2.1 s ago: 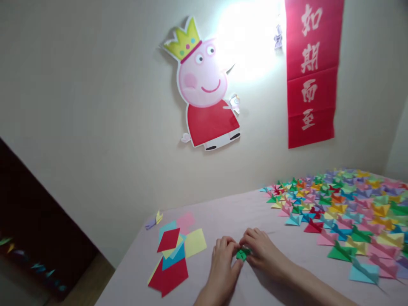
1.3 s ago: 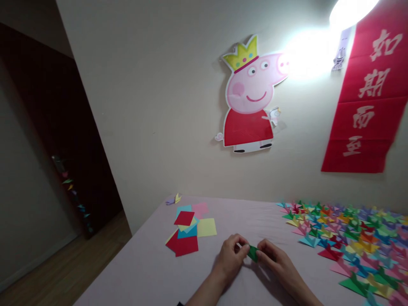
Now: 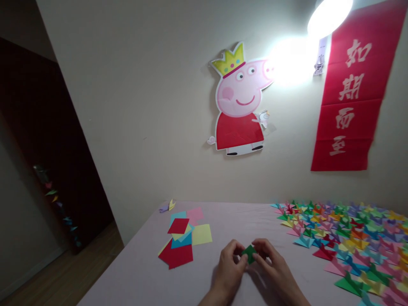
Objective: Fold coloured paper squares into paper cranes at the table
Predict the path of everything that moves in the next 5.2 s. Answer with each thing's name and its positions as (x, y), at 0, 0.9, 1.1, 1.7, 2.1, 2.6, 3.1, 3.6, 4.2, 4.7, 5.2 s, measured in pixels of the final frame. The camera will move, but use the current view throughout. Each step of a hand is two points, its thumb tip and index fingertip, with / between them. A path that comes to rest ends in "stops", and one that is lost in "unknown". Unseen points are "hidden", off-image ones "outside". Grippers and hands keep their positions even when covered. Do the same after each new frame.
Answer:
green origami paper: (249, 253) (255, 264) (253, 265) (257, 264) (258, 263) (254, 263) (253, 263) (251, 244) (253, 248) stops
left hand: (245, 259)/(245, 257) (249, 273)/(256, 265) (250, 268)/(257, 263) (245, 263)/(254, 264) (249, 257)/(255, 261) (250, 253)/(253, 256) (255, 251)/(255, 255) (259, 244)/(252, 236) (261, 254)/(262, 249) (266, 256)/(263, 250) (263, 244)/(259, 247)
right hand: (253, 253)/(252, 249) (261, 264)/(259, 271) (260, 267)/(254, 269) (265, 256)/(263, 261) (265, 256)/(262, 260) (260, 259)/(257, 257) (256, 257)/(255, 256) (260, 244)/(261, 247) (258, 249)/(254, 249) (257, 244)/(255, 247) (256, 243)/(258, 247)

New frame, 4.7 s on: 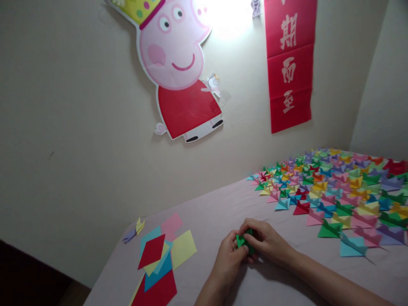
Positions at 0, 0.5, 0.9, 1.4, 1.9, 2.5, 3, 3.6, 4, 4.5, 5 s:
green origami paper: (242, 241) (243, 243) (245, 242) (246, 242) (246, 245) (248, 242) (247, 244) (247, 244) (247, 244) (250, 246) (252, 248)
left hand: (256, 248)/(251, 239) (249, 235)/(247, 235) (248, 235)/(247, 236) (249, 235)/(249, 237) (236, 248)/(236, 230) (250, 261)/(249, 241) (242, 267)/(244, 248) (241, 265)/(242, 246) (244, 258)/(242, 250) (239, 253)/(244, 248) (250, 260)/(255, 243)
right hand: (244, 235)/(242, 239) (243, 235)/(245, 238) (243, 226)/(248, 235) (243, 223)/(251, 235) (246, 230)/(252, 237) (256, 229)/(246, 221) (247, 232)/(245, 220) (256, 228)/(244, 221) (262, 235)/(246, 236) (251, 237)/(246, 235) (264, 250)/(252, 243)

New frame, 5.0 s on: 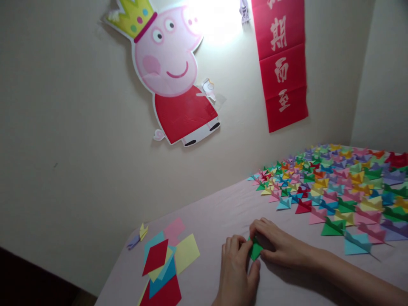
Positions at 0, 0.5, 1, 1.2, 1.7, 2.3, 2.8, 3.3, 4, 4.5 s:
green origami paper: (256, 250) (254, 248) (253, 243) (255, 245) (257, 245) (255, 246) (253, 245) (254, 246) (248, 223) (250, 231)
left hand: (253, 262)/(258, 245) (253, 259)/(260, 245) (254, 256)/(260, 251) (251, 249)/(259, 251) (250, 244)/(256, 246) (250, 241)/(254, 244) (248, 234)/(253, 242) (250, 236)/(254, 239) (246, 225)/(241, 218) (259, 236)/(260, 229)
right hand: (267, 251)/(255, 245) (258, 250)/(257, 253) (257, 243)/(258, 248) (258, 240)/(259, 244) (261, 238)/(262, 243) (261, 241)/(261, 242) (256, 240)/(254, 239) (254, 240)/(256, 240) (253, 224)/(257, 228) (252, 232)/(247, 234)

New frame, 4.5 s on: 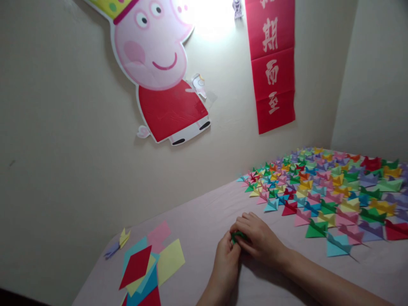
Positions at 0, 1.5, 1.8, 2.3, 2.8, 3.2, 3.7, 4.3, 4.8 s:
left hand: (246, 241)/(247, 233) (240, 232)/(241, 239) (230, 242)/(231, 228) (240, 264)/(242, 243) (236, 272)/(236, 247) (230, 272)/(232, 255) (242, 249)/(237, 238) (237, 246)/(239, 243) (236, 247)/(238, 245)
right hand: (239, 236)/(235, 239) (236, 227)/(237, 234) (239, 227)/(241, 234) (249, 225)/(244, 227) (244, 231)/(238, 229) (244, 227)/(238, 228) (247, 228)/(240, 231) (249, 237)/(244, 242) (245, 242)/(243, 246)

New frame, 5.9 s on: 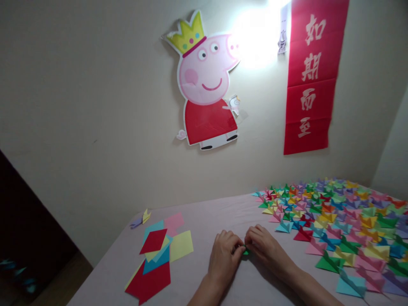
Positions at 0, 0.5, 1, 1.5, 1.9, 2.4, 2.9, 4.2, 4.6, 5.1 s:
green origami paper: (245, 251) (244, 234) (243, 239) (243, 240) (242, 240) (240, 241) (242, 239) (246, 240) (247, 233) (247, 240)
left hand: (242, 246)/(243, 250) (237, 238)/(238, 242) (244, 243)/(245, 243) (244, 240)/(243, 248) (244, 239)/(242, 248) (242, 238)/(240, 245) (241, 236)/(241, 241) (242, 235)/(240, 241) (246, 238)/(244, 243) (243, 240)/(244, 246)
right hand: (246, 243)/(248, 251) (242, 238)/(248, 245) (244, 235)/(244, 237) (244, 236)/(247, 241) (245, 235)/(247, 240) (242, 237)/(245, 241) (243, 238)/(250, 246) (243, 237)/(250, 247) (244, 235)/(252, 243) (245, 234)/(253, 246)

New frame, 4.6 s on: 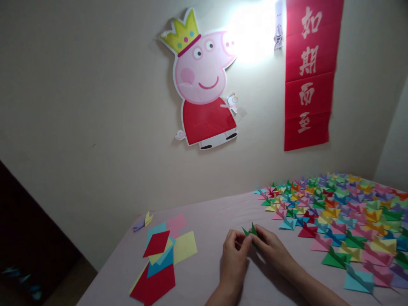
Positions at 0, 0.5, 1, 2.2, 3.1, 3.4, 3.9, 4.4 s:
green origami paper: (251, 232) (251, 239) (253, 242) (253, 241) (252, 238) hidden hidden hidden
right hand: (247, 234)/(256, 242) (248, 233)/(257, 244) (249, 234)/(253, 242) (248, 234)/(250, 238) (249, 236)/(247, 242) (249, 236)/(247, 242) (249, 236)/(247, 242) (245, 236)/(243, 242)

